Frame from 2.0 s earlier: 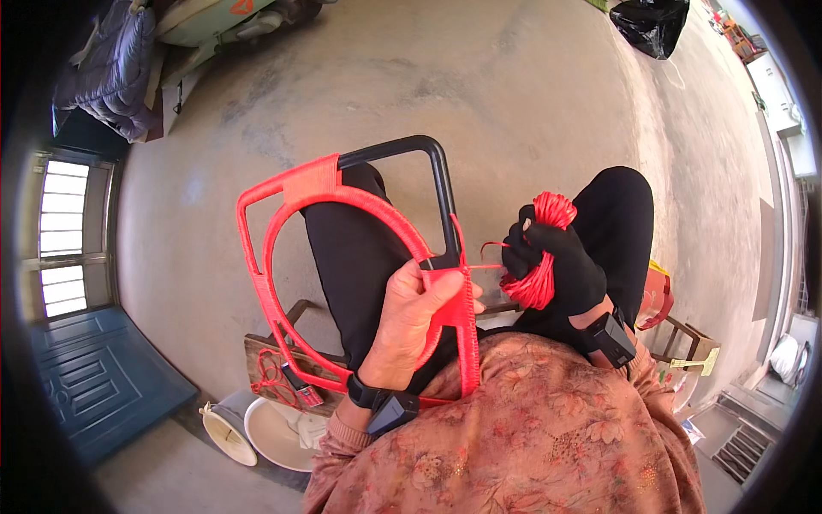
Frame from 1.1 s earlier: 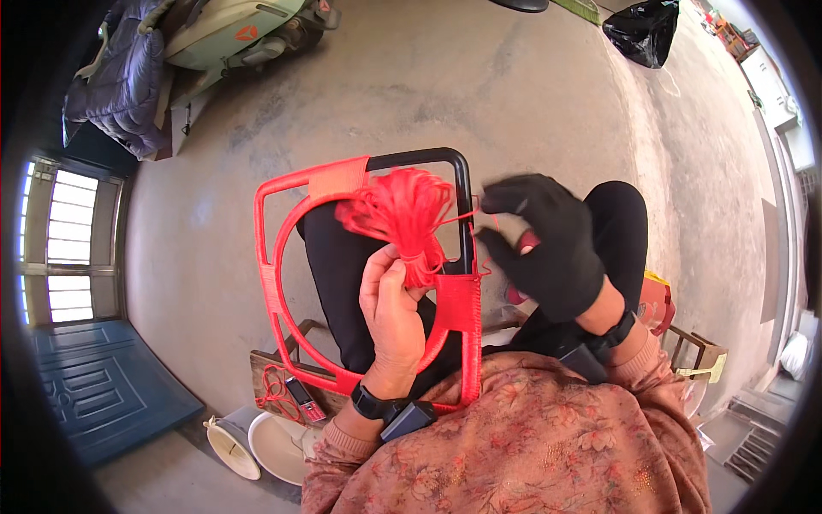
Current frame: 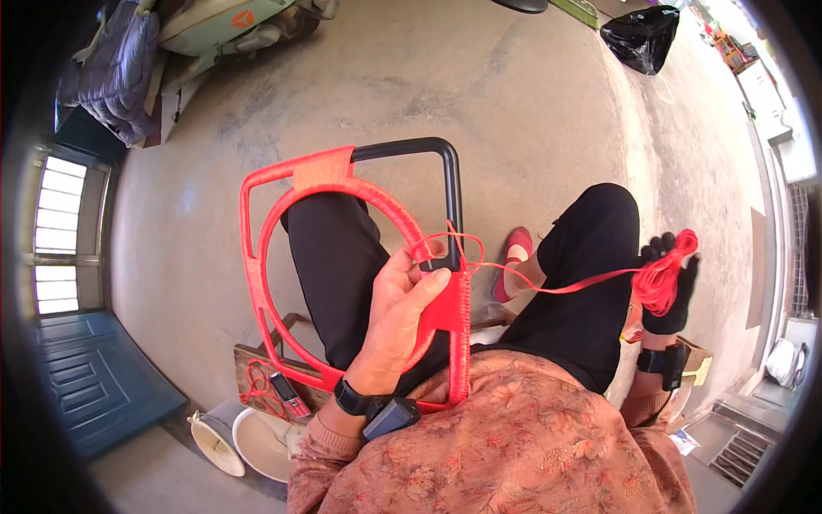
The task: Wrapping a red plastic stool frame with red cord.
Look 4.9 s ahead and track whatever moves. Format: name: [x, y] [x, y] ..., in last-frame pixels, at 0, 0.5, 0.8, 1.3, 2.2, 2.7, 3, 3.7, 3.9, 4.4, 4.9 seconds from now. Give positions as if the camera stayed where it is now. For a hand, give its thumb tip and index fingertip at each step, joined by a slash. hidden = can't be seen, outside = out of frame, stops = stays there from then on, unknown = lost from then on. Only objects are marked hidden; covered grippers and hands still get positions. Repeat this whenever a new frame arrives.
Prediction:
red cord bundle: [664, 272] [518, 281] [559, 279] [540, 270] [687, 240] [472, 316] [393, 262] [551, 241] [627, 249] [626, 255] [551, 265]
left hand: [442, 271]/[440, 244] [442, 275]/[444, 252] [442, 273]/[442, 249] [450, 271]/[450, 256] [432, 257]/[445, 258] [416, 257]/[430, 248] [382, 248]/[378, 236] [419, 257]/[417, 247] [415, 252]/[428, 250] [423, 254]/[439, 254] [411, 249]/[431, 250]
right hand: [684, 254]/[665, 231] [498, 297]/[493, 282] [574, 318]/[567, 296] [528, 303]/[519, 272] [701, 219]/[688, 213] [471, 334]/[452, 276] [465, 227]/[482, 177] [558, 253]/[553, 234] [642, 238]/[628, 228] [632, 231]/[622, 221] [529, 253]/[526, 261]

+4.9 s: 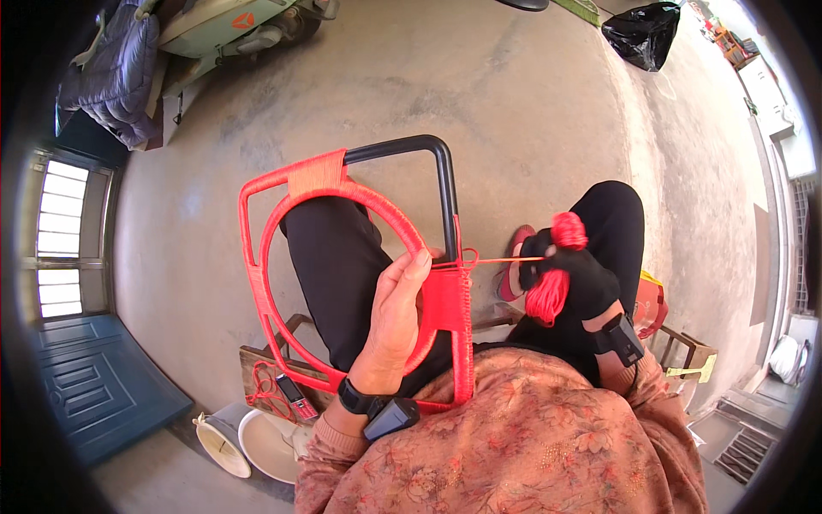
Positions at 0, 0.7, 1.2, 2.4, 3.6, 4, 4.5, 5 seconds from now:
red cord bundle: [557, 267] [574, 262] [443, 237] [661, 217] [521, 264] [555, 253] [544, 257] [515, 257]
left hand: [417, 253]/[437, 253] [458, 271]/[469, 258] [414, 254]/[411, 224] [415, 258]/[422, 238] [432, 264]/[431, 254] [437, 264]/[439, 255] [458, 269]/[465, 264] [459, 271]/[463, 262]
right hand: [536, 256]/[533, 264] [568, 234]/[569, 244] [494, 231]/[478, 194] [654, 196]/[653, 195] [494, 277]/[499, 269] [522, 257]/[527, 249] [513, 275]/[508, 253] [482, 267]/[483, 254]

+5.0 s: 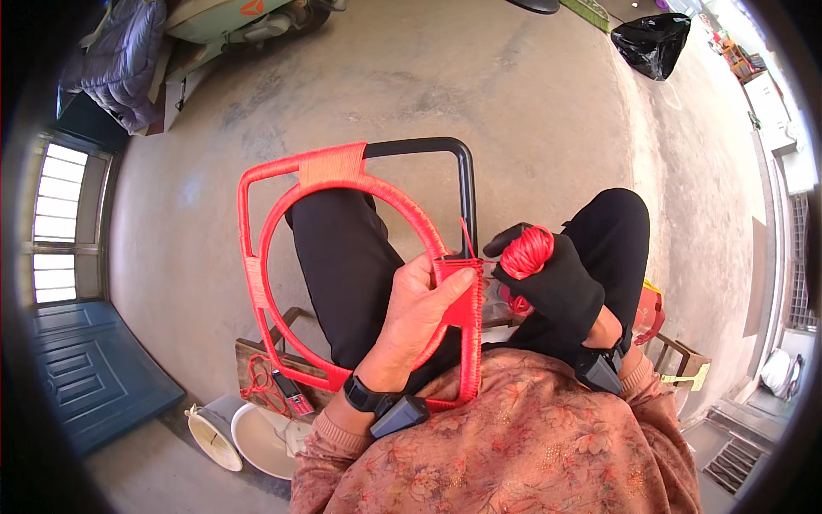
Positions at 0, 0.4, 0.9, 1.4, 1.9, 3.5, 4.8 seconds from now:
red cord bundle: [525, 260] [517, 273] [520, 262] [517, 275] [507, 313] [527, 260] [510, 255]
left hand: [470, 272]/[473, 262] [472, 270]/[473, 266] [469, 271]/[466, 256] [471, 273]/[465, 256] [468, 277]/[465, 254] [454, 271]/[455, 261] [447, 264]/[446, 244]
right hand: [493, 268]/[493, 255] [499, 280]/[492, 259] [487, 267]/[486, 259] [492, 284]/[489, 263] [509, 298]/[485, 271] [490, 280]/[501, 259] [480, 269]/[475, 254]

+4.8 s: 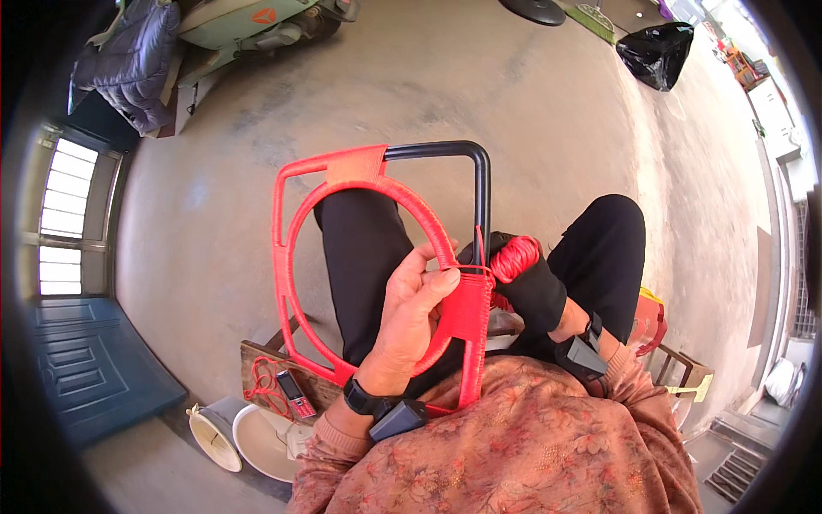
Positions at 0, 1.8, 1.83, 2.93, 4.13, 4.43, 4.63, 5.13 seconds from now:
red cord bundle: [512, 262] [563, 228] [570, 229] [501, 244] [472, 256] [479, 271] [499, 260] [528, 249]
left hand: [451, 269]/[451, 250] [467, 276]/[475, 263] [469, 276]/[478, 264] [483, 269]/[490, 256] stops
right hand: [483, 275]/[479, 261] [559, 192]/[545, 186] [569, 191]/[556, 183] [491, 256]/[497, 244] [489, 259]/[488, 243] [495, 266]/[479, 247] [500, 270]/[490, 247] [508, 263]/[505, 251]

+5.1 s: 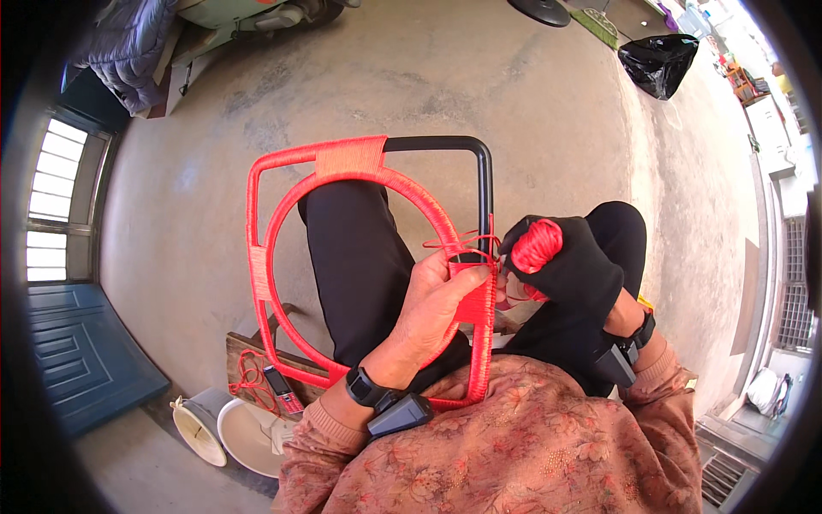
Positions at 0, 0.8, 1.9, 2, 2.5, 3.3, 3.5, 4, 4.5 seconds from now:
red cord bundle: [536, 249] [481, 252] [557, 261] [549, 263] [548, 232] [540, 267] [540, 269] [547, 278] [529, 273]
left hand: [486, 270]/[496, 254] [488, 274]/[495, 255] [479, 264]/[494, 259] [477, 264]/[492, 258] [475, 264]/[489, 259] [475, 262]/[489, 263] [476, 265]/[488, 265] [496, 282]/[498, 279] [452, 269]/[454, 277]
right hand: [515, 263]/[512, 250] [487, 264]/[489, 243] [527, 260]/[524, 252] [513, 261]/[512, 251] [520, 224]/[526, 219] [540, 227]/[530, 236] [542, 225]/[539, 239] [526, 266]/[529, 275] [490, 283]/[502, 268]

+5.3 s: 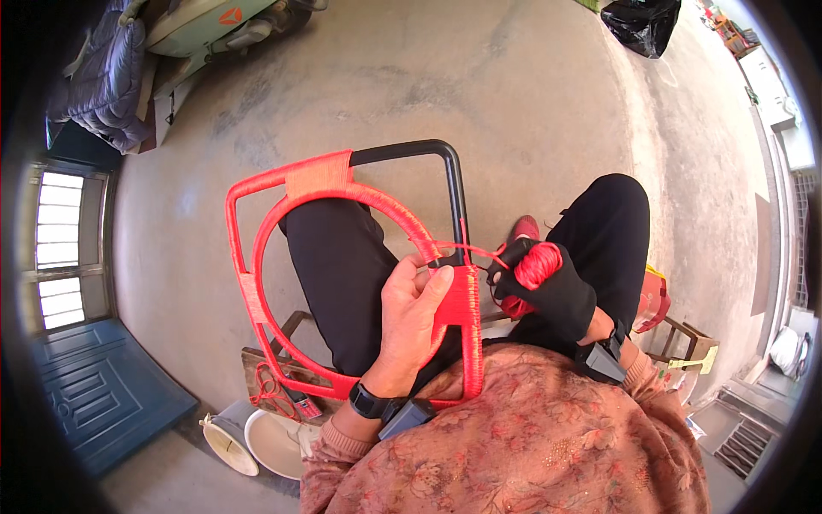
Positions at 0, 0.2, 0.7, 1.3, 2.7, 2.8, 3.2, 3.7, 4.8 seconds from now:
red cord bundle: [533, 272] [543, 277] [570, 282] [671, 271] [542, 274] [555, 267] [535, 283] [685, 246] [500, 288]
left hand: [445, 267]/[446, 254] [446, 271]/[446, 254] [446, 273]/[447, 255] [448, 274]/[458, 256] [446, 271]/[456, 256] [447, 273]/[457, 257] [466, 272]/[467, 261] [440, 261]/[460, 265] [456, 267]/[473, 269]
right hand: [500, 277]/[499, 269] [510, 280]/[510, 279] [545, 273]/[541, 271] [678, 238]/[673, 234] [523, 281]/[516, 263] [524, 283]/[521, 266] [497, 286]/[504, 286] [714, 220]/[701, 233] [501, 266]/[488, 246]

